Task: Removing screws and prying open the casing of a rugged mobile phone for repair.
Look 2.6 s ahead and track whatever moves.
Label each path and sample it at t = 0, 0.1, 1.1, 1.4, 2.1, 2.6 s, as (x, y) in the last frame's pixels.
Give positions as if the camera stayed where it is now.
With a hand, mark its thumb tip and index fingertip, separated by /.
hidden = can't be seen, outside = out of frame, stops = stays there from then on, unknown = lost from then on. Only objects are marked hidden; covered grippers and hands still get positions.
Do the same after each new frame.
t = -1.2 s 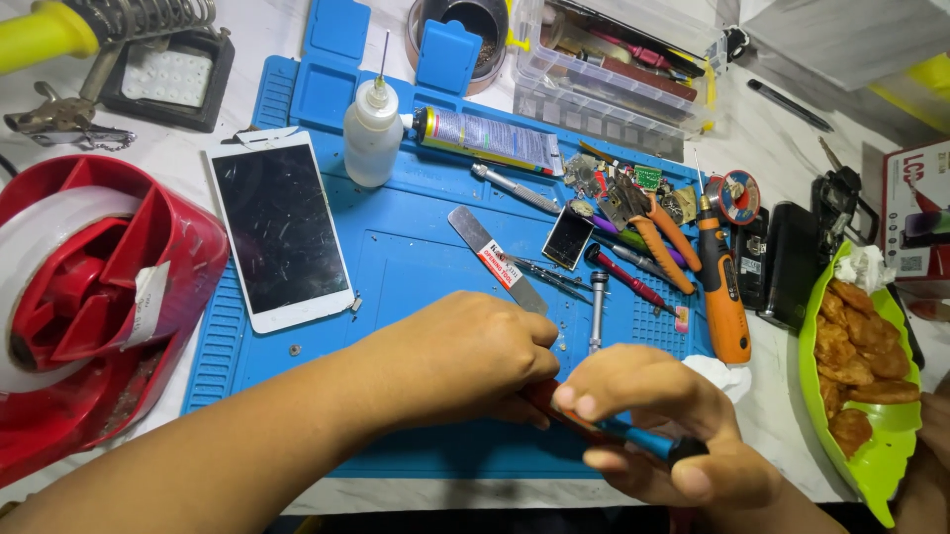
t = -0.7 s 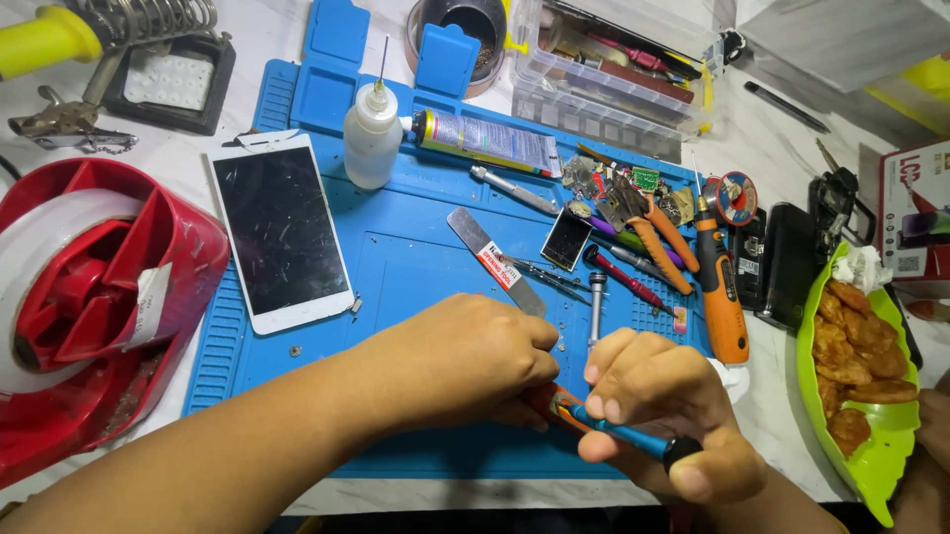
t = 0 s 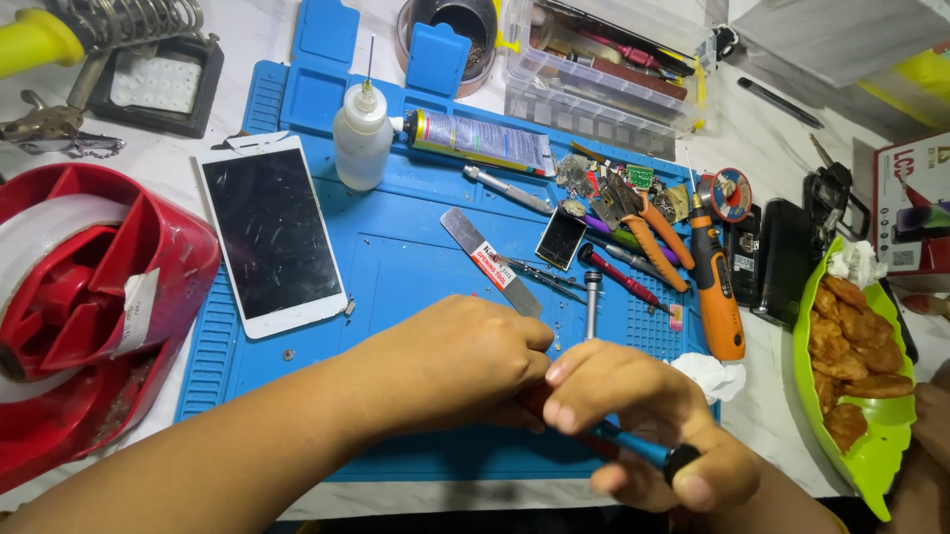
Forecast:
blue precision screwdriver with black cap: (641, 445) (632, 446) (633, 58) (624, 45) stops
orange rugged mobile phone: (558, 414) (557, 409) (570, 433) (574, 435) (580, 437) (583, 435)
left hand: (530, 421)/(527, 389) (529, 424)/(515, 389) (521, 438)/(505, 396) (522, 438)/(503, 396) stops
right hand: (603, 483)/(673, 489) (584, 454)/(667, 487) (660, 73)/(641, 50) (717, 73)/(663, 10) (637, 56)/(644, 57) (632, 66)/(642, 74)

